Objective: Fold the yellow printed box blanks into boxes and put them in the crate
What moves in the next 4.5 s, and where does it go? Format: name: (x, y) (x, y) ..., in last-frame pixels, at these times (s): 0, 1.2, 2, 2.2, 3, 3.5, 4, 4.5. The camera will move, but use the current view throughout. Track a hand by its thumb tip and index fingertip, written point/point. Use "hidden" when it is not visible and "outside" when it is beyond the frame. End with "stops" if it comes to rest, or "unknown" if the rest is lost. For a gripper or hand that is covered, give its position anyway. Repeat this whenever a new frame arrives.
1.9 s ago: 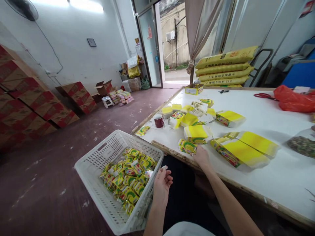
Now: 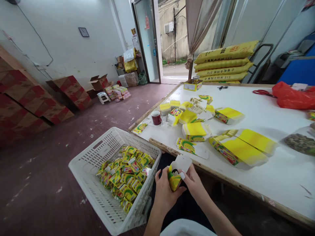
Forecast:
yellow printed box blank: (188, 146) (188, 146) (188, 146) (187, 145) (158, 175) (159, 173) (165, 167) (172, 175)
left hand: (183, 188)/(172, 169) (174, 188)/(171, 171) (142, 167)/(143, 168) (151, 169)/(150, 167) (154, 175)/(158, 166) (152, 172)/(158, 170) (154, 170)/(148, 164) (181, 189)/(168, 167)
right hand: (178, 170)/(179, 158) (177, 184)/(168, 175) (192, 152)/(192, 150) (194, 153)/(195, 150) (175, 179)/(173, 175) (163, 187)/(166, 174) (180, 168)/(172, 168) (173, 170)/(175, 155)

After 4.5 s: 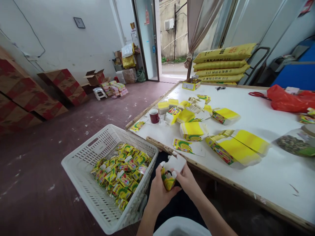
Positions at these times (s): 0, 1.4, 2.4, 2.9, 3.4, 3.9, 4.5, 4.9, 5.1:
yellow printed box blank: (184, 146) (184, 146) (184, 144) (145, 179) (163, 176) (167, 173) (167, 178) (169, 178) (173, 178)
left hand: (178, 188)/(166, 166) (144, 164)/(140, 164) (162, 167)/(161, 164) (142, 172)/(151, 169) (157, 169)/(156, 166) (178, 184)/(169, 166) (175, 186)/(168, 167) (175, 187)/(170, 169) (180, 188)/(174, 171)
right hand: (171, 169)/(173, 154) (188, 157)/(188, 153) (190, 150)/(191, 145) (159, 193)/(161, 179) (174, 168)/(173, 170) (175, 174)/(173, 161) (172, 179)/(164, 166) (181, 181)/(171, 175) (180, 182)/(175, 174)

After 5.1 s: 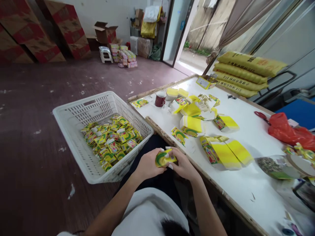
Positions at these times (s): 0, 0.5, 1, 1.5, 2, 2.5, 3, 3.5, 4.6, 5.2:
yellow printed box blank: (179, 136) (179, 136) (181, 137) (181, 132) (144, 152) (155, 153) (160, 153) (165, 159) (160, 148) hidden
left hand: (166, 168)/(165, 153) (140, 142)/(145, 143) (153, 145)/(153, 145) (155, 146)/(156, 146) (138, 142)/(145, 147) (158, 148)/(153, 144) (166, 167)/(164, 150) (164, 172)/(169, 158) (164, 166)/(162, 149) (142, 136)/(134, 128)
right hand: (167, 164)/(165, 156) (188, 144)/(189, 143) (182, 143)/(188, 141) (184, 140)/(186, 137) (147, 169)/(152, 159) (167, 154)/(164, 152) (168, 156)/(177, 143) (172, 155)/(160, 148) (162, 161)/(163, 148) (186, 144)/(184, 139)

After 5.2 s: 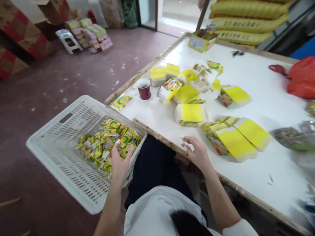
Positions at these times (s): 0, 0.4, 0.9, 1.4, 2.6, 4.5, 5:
stack of yellow box blanks: (191, 114) (191, 114) (189, 114) (182, 120) (178, 115) (182, 119) (183, 128)
left hand: (132, 149)/(120, 141) (162, 129)/(152, 119) (183, 124)/(178, 103) (174, 122)/(167, 113) (172, 113)/(164, 101) (184, 121)/(182, 116) (183, 131)/(183, 121)
right hand: (186, 144)/(183, 139) (204, 127)/(209, 116) (199, 124)/(202, 105) (190, 123)/(193, 117) (190, 113)/(185, 112) (192, 120)/(190, 121) (193, 133)/(191, 135)

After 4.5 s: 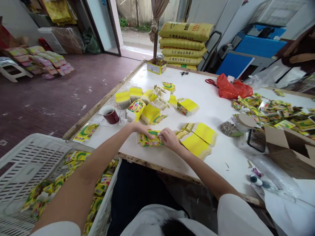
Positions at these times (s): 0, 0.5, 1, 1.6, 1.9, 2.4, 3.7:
stack of yellow box blanks: (151, 137) (153, 145) (152, 158) (132, 166) (134, 156) (134, 156) (121, 138)
left hand: (152, 139)/(151, 133) (153, 149)/(153, 137) (148, 166)/(153, 143) (130, 177)/(133, 147) (128, 167)/(129, 143) (130, 168)/(130, 140) (105, 140)/(116, 132)
right hand: (160, 135)/(158, 136) (162, 148)/(161, 150) (173, 173)/(175, 169) (224, 152)/(213, 154) (179, 144)/(177, 145) (154, 145)/(148, 145) (166, 141)/(163, 144)

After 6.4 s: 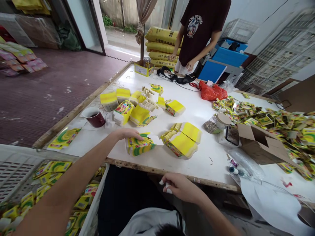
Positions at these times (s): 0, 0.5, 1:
left hand: (143, 139)/(143, 133) (123, 135)/(120, 136) (136, 143)/(129, 139)
right hand: (168, 189)/(161, 188) (168, 150)/(165, 148) (153, 144)/(151, 142)

